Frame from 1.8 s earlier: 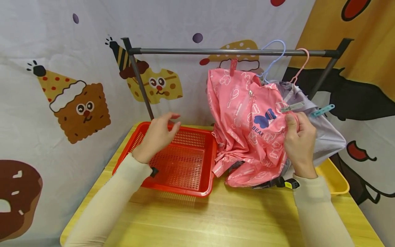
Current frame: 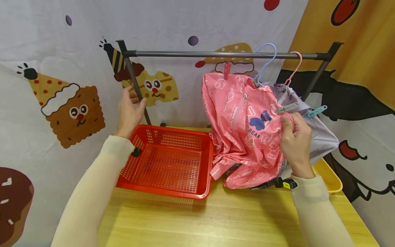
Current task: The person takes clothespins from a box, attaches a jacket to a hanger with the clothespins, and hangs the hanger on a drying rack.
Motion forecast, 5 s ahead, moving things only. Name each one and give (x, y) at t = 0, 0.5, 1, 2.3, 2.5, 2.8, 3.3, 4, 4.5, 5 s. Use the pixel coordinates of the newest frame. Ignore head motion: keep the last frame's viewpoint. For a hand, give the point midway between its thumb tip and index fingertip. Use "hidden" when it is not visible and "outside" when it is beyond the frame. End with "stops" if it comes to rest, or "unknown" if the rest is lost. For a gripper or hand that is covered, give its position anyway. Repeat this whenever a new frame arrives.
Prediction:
pink jacket clipped to a blue hanger: (244, 130) (246, 129) (245, 129) (243, 127) (242, 128) (241, 128) (239, 130) (236, 132) (235, 133) hidden
right hand: (283, 116) (285, 116) (284, 115) (279, 110) (277, 110) (275, 110) (272, 110) (267, 112) (264, 113) unknown

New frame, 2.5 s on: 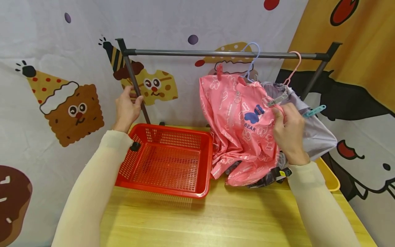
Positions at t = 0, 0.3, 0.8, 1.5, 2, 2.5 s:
pink jacket clipped to a blue hanger: (241, 127) (240, 127) (238, 129) (235, 131) (234, 132) hidden
right hand: (276, 109) (274, 109) (271, 109) (266, 111) (263, 113) unknown

